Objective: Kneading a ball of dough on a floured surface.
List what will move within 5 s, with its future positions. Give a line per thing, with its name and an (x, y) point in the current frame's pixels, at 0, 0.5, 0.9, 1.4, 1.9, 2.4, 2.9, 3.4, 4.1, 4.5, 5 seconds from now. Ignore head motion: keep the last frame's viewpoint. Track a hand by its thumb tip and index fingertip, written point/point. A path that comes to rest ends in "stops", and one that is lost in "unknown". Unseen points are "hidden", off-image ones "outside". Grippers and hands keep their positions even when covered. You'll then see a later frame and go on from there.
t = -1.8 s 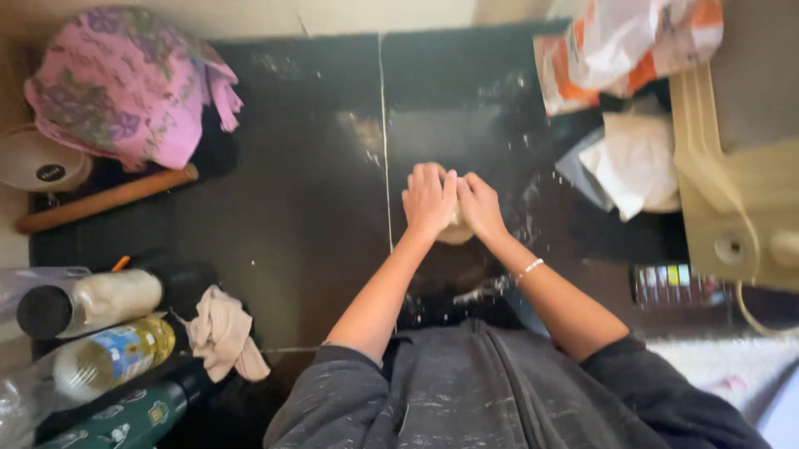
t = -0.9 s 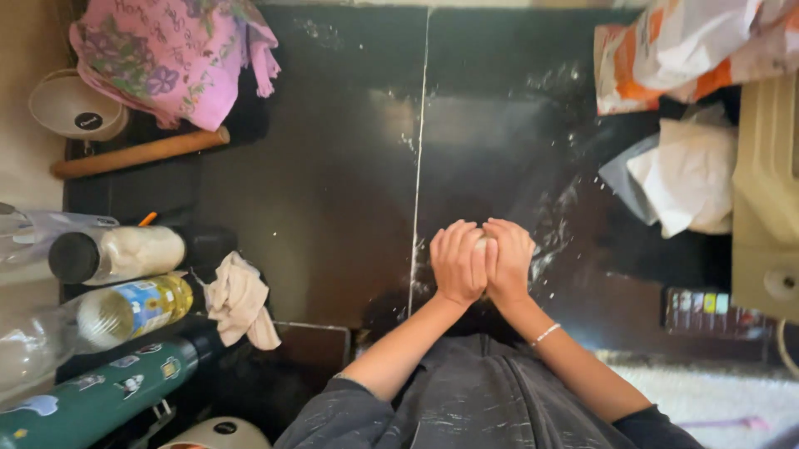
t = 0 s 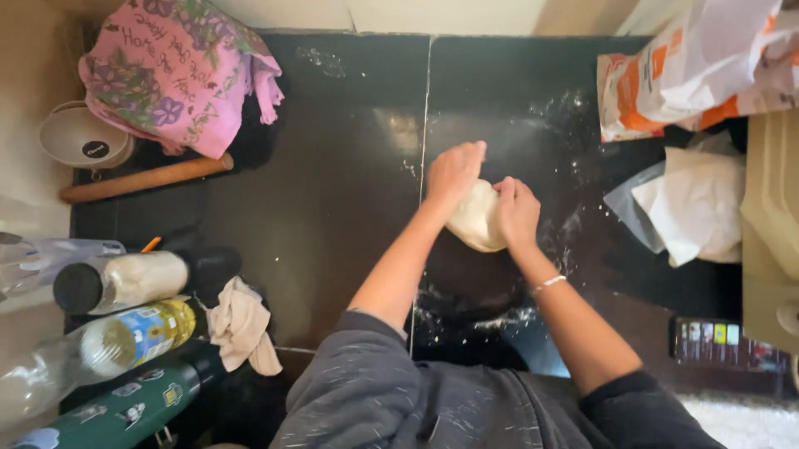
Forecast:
ball of pale dough: (479, 217) (489, 271) (488, 255) (485, 212) (475, 220) (489, 263) (489, 207) (476, 214) (495, 215) (484, 194) (482, 221)
left hand: (483, 146)/(477, 165) (478, 239)/(474, 240) (486, 257)/(484, 224) (490, 165)/(480, 154) (493, 153)/(481, 177) (486, 272)/(484, 238) (496, 173)/(487, 143) (488, 151)/(474, 169) (515, 184)/(505, 151) (525, 160)/(533, 163) (494, 178)/(476, 197)
right hand: (508, 180)/(494, 193) (511, 240)/(505, 235) (499, 248)/(485, 236) (508, 163)/(497, 176) (515, 183)/(501, 193) (486, 288)/(483, 251) (510, 181)/(497, 174) (509, 201)/(510, 203) (540, 215)/(534, 206) (498, 221)/(497, 228) (481, 245)/(491, 239)

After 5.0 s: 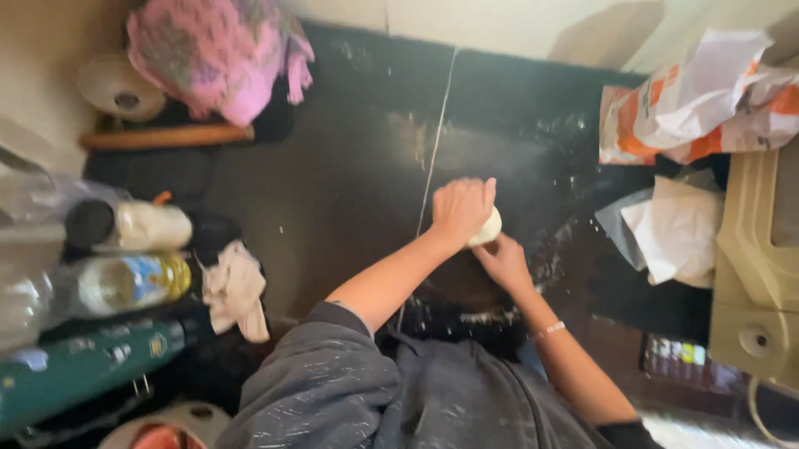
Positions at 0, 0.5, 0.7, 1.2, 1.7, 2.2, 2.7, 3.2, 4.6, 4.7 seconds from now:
ball of pale dough: (478, 224) (484, 201) (488, 189) (472, 219) (486, 239) (493, 196) (480, 227) (483, 224) (491, 224) (489, 225)
left hand: (494, 183)/(475, 201) (522, 172)/(511, 146) (533, 157)/(517, 144) (500, 156)/(488, 184) (495, 217)/(488, 190) (539, 160)/(520, 148) (503, 169)/(488, 186) (516, 197)/(511, 175) (520, 223)/(503, 228) (513, 236)/(498, 239)
right hand: (474, 249)/(484, 245) (485, 238)/(478, 254) (505, 218)/(528, 225) (468, 254)/(493, 254) (470, 266)/(492, 259) (505, 240)/(532, 231) (467, 260)/(498, 262) (476, 262)/(497, 269) (547, 215)/(547, 204) (540, 206)/(527, 201)

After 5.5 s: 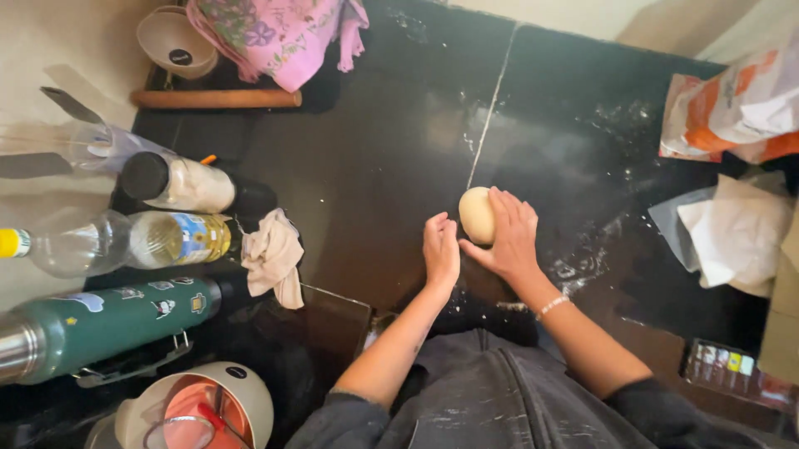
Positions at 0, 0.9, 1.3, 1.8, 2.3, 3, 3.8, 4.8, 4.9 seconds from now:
ball of pale dough: (482, 215) (514, 222) (511, 220) (517, 213) (516, 234) (529, 229) (537, 221) (533, 238) (537, 235)
left hand: (452, 224)/(447, 216) (473, 192)/(495, 200) (502, 154)/(521, 185) (468, 216)/(497, 222) (498, 185)/(511, 206) (535, 188)/(515, 185) (492, 192)/(531, 189) (511, 172)/(537, 196) (487, 172)/(514, 198)
right hand: (460, 243)/(490, 191) (555, 207)/(535, 192) (553, 232)/(536, 228) (562, 181)/(526, 178) (549, 230)/(532, 219) (568, 198)/(537, 200) (556, 203)/(540, 204) (587, 195)/(523, 182) (583, 198)/(520, 187)

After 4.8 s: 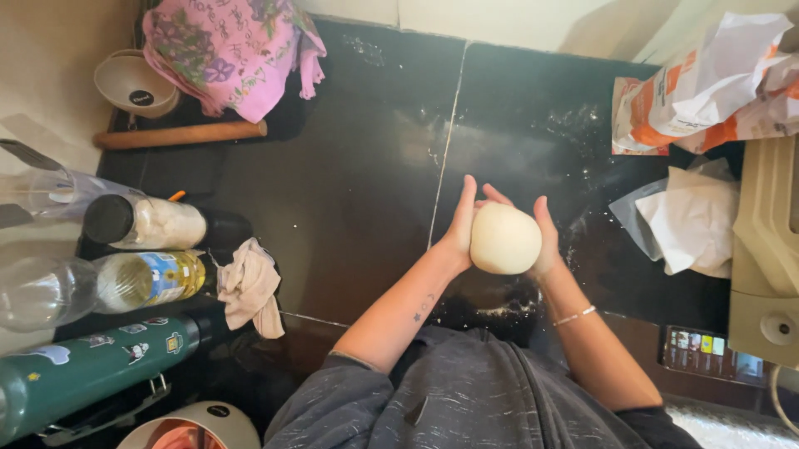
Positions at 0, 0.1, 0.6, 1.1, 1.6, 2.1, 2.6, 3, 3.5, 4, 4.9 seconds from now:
ball of pale dough: (504, 239) (508, 237) (517, 212) (501, 236) (500, 211) (509, 232) (516, 218) (514, 196) (507, 217) (517, 194) (551, 218)
left hand: (476, 178)/(503, 199) (455, 181)/(483, 203) (489, 199)/(482, 184) (459, 218)/(456, 205) (485, 241)/(477, 215) (525, 271)/(509, 276) (483, 236)/(479, 244) (485, 264)/(482, 233) (496, 278)/(503, 238) (486, 255)/(487, 239) (498, 270)/(504, 260)
right hand: (549, 194)/(489, 186) (546, 197)/(487, 192) (524, 176)/(530, 183) (472, 208)/(488, 203) (479, 151)/(498, 160) (498, 180)/(511, 211) (489, 184)/(500, 191) (497, 136)/(513, 160) (497, 215)/(511, 233) (491, 159)/(500, 174) (523, 209)/(546, 227)

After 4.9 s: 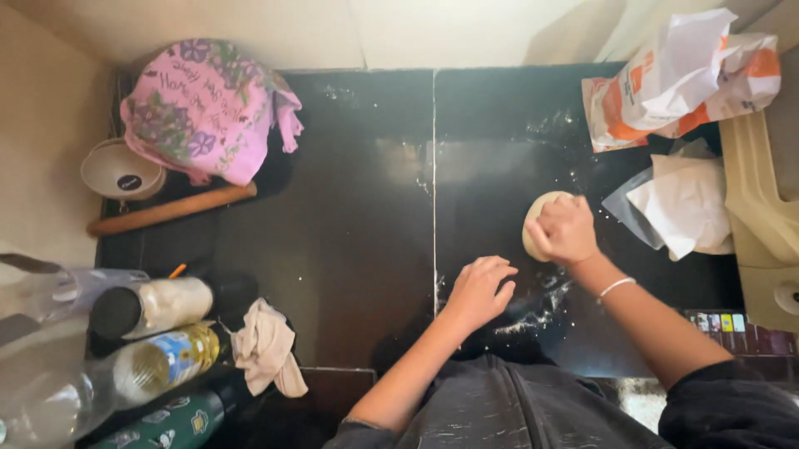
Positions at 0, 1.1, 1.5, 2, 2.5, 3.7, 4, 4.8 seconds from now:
ball of pale dough: (551, 226) (506, 196) (497, 258) (500, 229) (492, 217) (490, 203) (496, 219) (479, 194)
left hand: (510, 285)/(514, 274) (498, 257)/(489, 222) (526, 311)/(528, 279) (508, 281)/(514, 266) (485, 283)/(481, 241) (487, 282)/(487, 238) (489, 288)/(488, 241) (458, 248)/(443, 207)
right hand: (523, 222)/(548, 234) (536, 148)/(528, 163) (474, 229)/(494, 245) (472, 181)/(483, 185) (469, 160)/(487, 181) (462, 134)/(478, 155) (476, 211)/(498, 235) (443, 167)/(465, 177)

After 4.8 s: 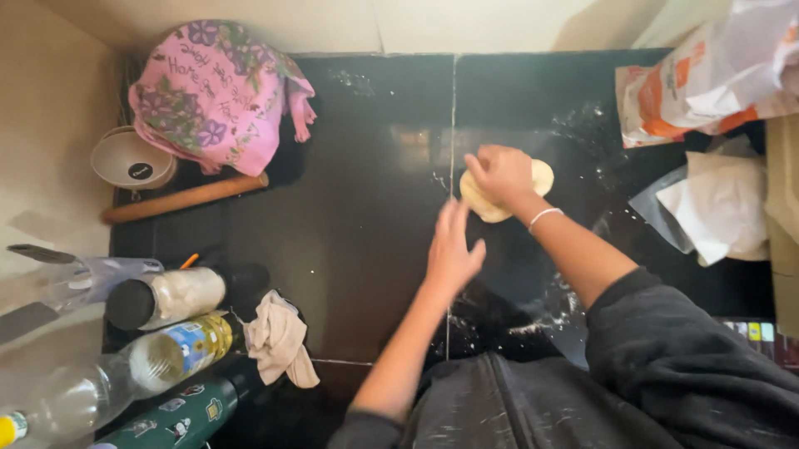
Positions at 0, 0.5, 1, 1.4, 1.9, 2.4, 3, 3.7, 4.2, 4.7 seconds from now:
ball of pale dough: (503, 188) (509, 217) (508, 224) (506, 203) (507, 218) (522, 238) (510, 217) (512, 228) (509, 204) (503, 198)
left hand: (479, 246)/(465, 203) (514, 244)/(480, 226) (502, 265)/(476, 239) (495, 251)/(471, 223) (524, 283)/(505, 237) (504, 287)/(512, 284) (490, 256)/(488, 237) (497, 283)/(490, 259) (511, 268)/(515, 237) (491, 253)/(478, 215)
right hand: (465, 159)/(489, 169) (507, 154)/(510, 184) (492, 194)/(504, 209) (481, 159)/(495, 160) (502, 162)/(509, 182) (501, 233)/(514, 248) (530, 163)/(531, 171) (493, 217)/(504, 236) (487, 160)/(499, 179) (538, 149)/(533, 169)

